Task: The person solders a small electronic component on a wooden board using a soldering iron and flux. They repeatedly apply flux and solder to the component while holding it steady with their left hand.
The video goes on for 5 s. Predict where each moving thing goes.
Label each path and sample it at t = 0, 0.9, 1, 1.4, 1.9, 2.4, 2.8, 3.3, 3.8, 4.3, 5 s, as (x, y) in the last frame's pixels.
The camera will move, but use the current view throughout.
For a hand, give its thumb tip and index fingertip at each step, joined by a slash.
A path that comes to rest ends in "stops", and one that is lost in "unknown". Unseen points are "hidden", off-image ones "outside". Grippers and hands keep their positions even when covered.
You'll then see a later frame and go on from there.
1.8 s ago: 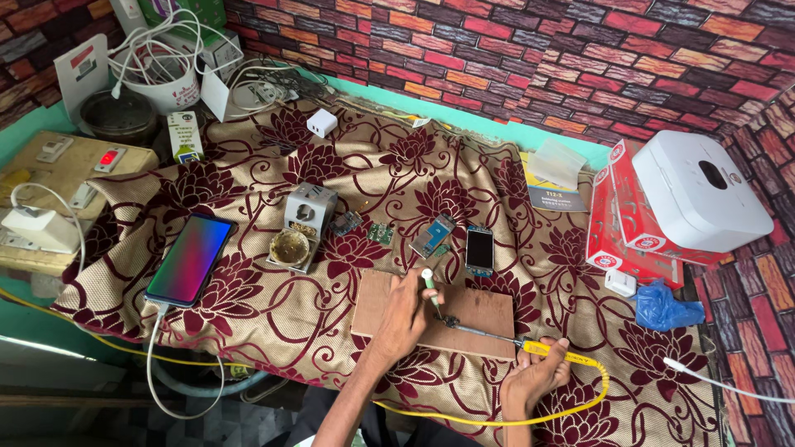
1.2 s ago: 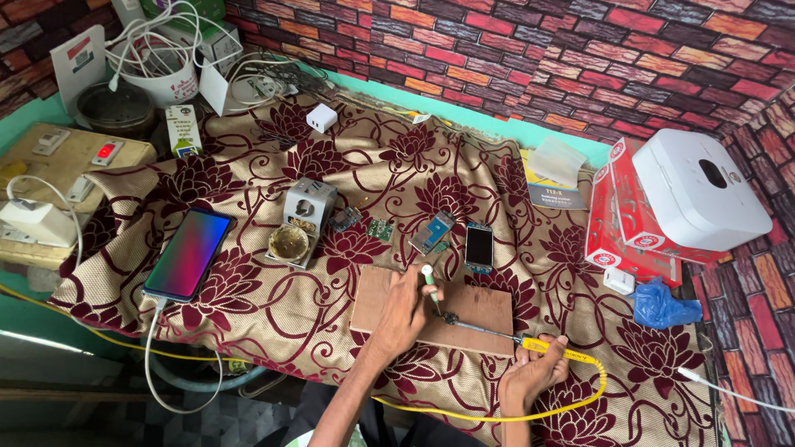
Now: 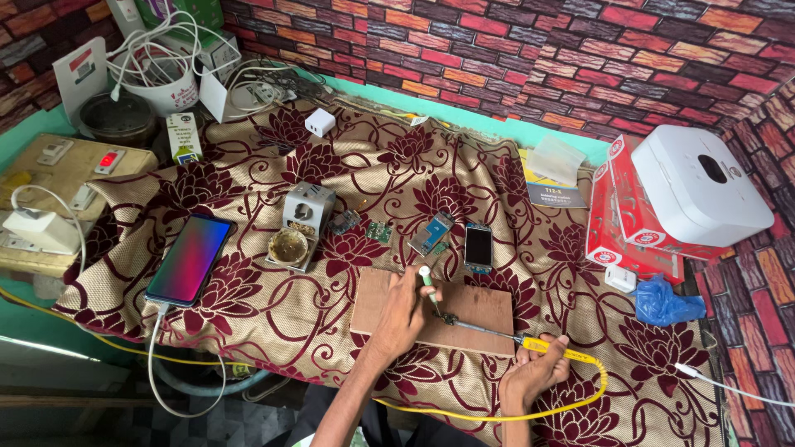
yellow soldering iron: (528, 343) (527, 343) (527, 343) (526, 344) (537, 347) (544, 350) (550, 351) (550, 354) (554, 358) (546, 352) (542, 343)
green screwdriver with white cap: (430, 288) (430, 288) (430, 288) (431, 288) (425, 286) (429, 303) (439, 305) (440, 318) (440, 315) (432, 312) (407, 302)
small dark electronic component: (448, 319) (448, 319) (448, 319) (448, 319) (450, 318) (451, 320) (448, 320) (456, 328) (459, 326) (444, 323) (429, 322)
left hand: (414, 300)/(429, 279) (416, 300)/(428, 276) (416, 300)/(429, 276) (416, 298)/(428, 276) (412, 282)/(418, 272) (413, 306)/(419, 285) (425, 309)/(431, 291) (424, 319)/(428, 311) (430, 317)/(432, 303) (417, 321)/(424, 307) (401, 300)/(393, 291)
right hand: (565, 339)/(541, 345) (564, 339)/(541, 346) (562, 338)/(541, 344) (560, 339)/(540, 347) (578, 348)/(556, 349) (570, 352)/(563, 351) (580, 355)/(563, 353) (580, 356)/(562, 356) (583, 360)/(564, 360) (573, 352)/(559, 355) (579, 343)/(556, 345)

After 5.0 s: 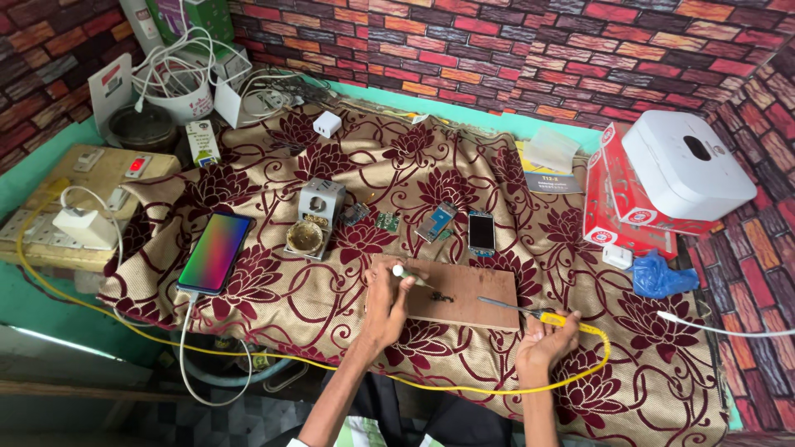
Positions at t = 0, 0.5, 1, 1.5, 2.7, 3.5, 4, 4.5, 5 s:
yellow soldering iron: (544, 317) (534, 310) (556, 319) (521, 310) (338, 247) (463, 269) (556, 314) (534, 308) (535, 312)
green screwdriver with white cap: (415, 279) (405, 268) (404, 264) (348, 384) hidden hidden (408, 278) (427, 268) (431, 269)
left hand: (409, 278)/(402, 271) (403, 262)/(403, 253) (407, 262)/(408, 255) (355, 363)/(354, 363) (337, 413)/(336, 406) (338, 377)/(336, 371) (406, 274)/(408, 268) (424, 259)/(428, 256) (426, 262)/(432, 261)
right hand: (579, 313)/(558, 317) (571, 314)/(547, 311) (584, 318)/(567, 321) (556, 319)/(542, 316) (349, 255)/(341, 248) (485, 287)/(480, 273) (599, 326)/(575, 313) (577, 310)/(551, 307) (576, 311)/(551, 312)

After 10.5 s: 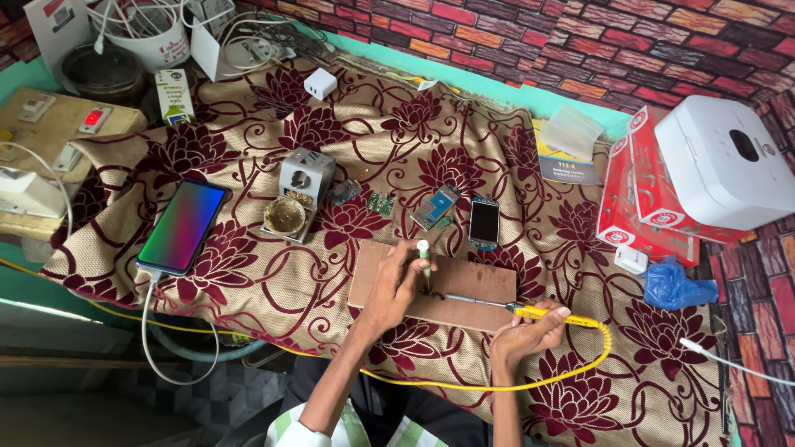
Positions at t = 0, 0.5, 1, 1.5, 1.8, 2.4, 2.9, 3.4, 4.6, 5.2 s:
yellow soldering iron: (520, 310) (519, 311) (520, 311) (511, 302) (493, 288) (482, 294) (540, 319) (522, 320) stops
right hand: (569, 313)/(539, 311) (567, 311)/(537, 313) (565, 308)/(536, 312) (552, 292)/(528, 301) (521, 271)/(506, 281) (500, 290)/(494, 290) (584, 324)/(556, 322) (563, 316)/(539, 321) stops

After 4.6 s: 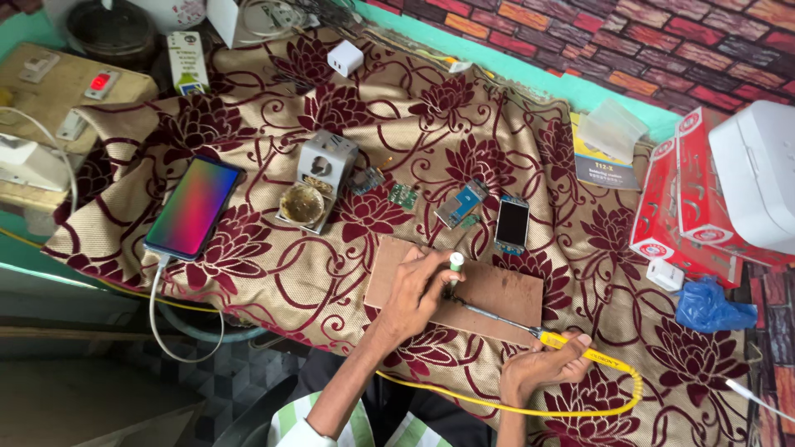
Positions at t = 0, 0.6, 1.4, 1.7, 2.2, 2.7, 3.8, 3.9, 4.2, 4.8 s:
right hand: (588, 336)/(562, 341) (588, 341)/(564, 345) (583, 345)/(558, 345) (583, 346)/(558, 345) (594, 354)/(565, 351) (591, 344)/(562, 342) (594, 345)/(564, 345) (591, 343)/(563, 342) (590, 341)/(564, 340) (606, 363)/(574, 352)

